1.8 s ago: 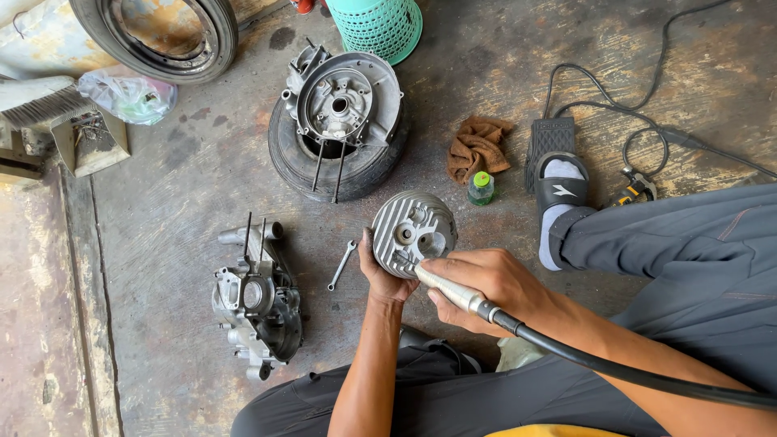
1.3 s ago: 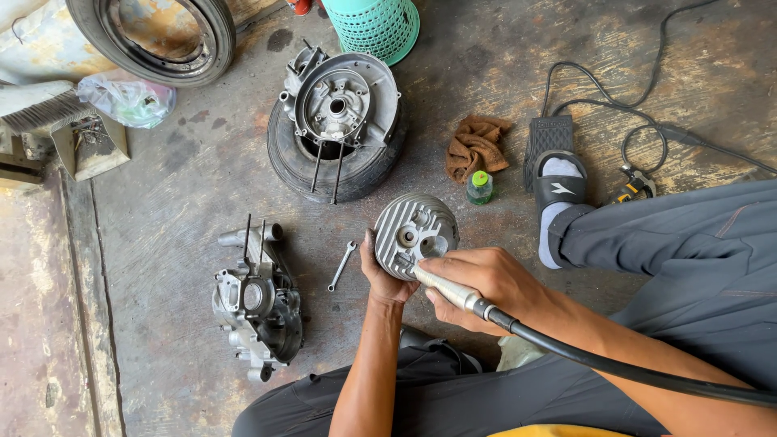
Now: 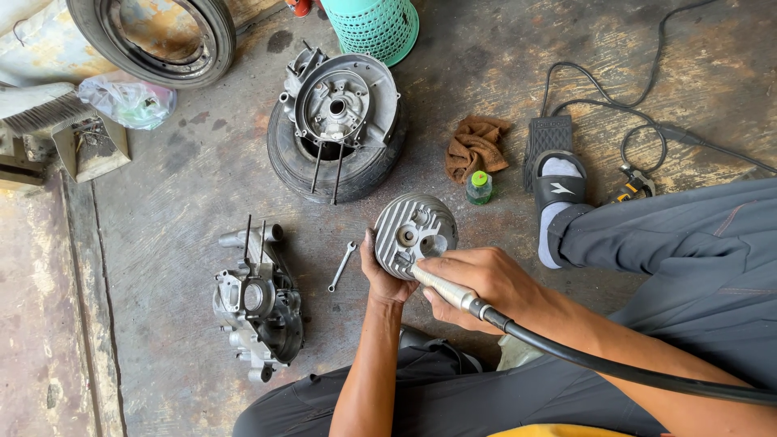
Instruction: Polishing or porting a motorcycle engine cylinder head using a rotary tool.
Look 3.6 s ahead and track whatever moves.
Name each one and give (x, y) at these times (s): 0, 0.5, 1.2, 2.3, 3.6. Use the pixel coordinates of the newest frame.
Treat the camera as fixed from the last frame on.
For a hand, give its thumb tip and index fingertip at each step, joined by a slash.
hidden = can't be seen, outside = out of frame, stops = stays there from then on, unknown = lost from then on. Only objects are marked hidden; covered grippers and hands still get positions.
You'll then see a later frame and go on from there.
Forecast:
finned metal cylinder head: (415, 235) (413, 234) (419, 245) (375, 216) (402, 234)
silver rotary tool with black flexible shaft: (450, 289) (454, 290) (481, 260) (500, 216) (515, 283)
left hand: (358, 228)/(406, 219) (357, 229)/(403, 218) (363, 235)/(416, 221) (394, 208)/(349, 193) (361, 253)/(390, 224)
right hand: (429, 290)/(414, 270) (433, 291)/(418, 273) (459, 264)/(442, 227) (475, 210)/(468, 178) (492, 291)/(474, 252)

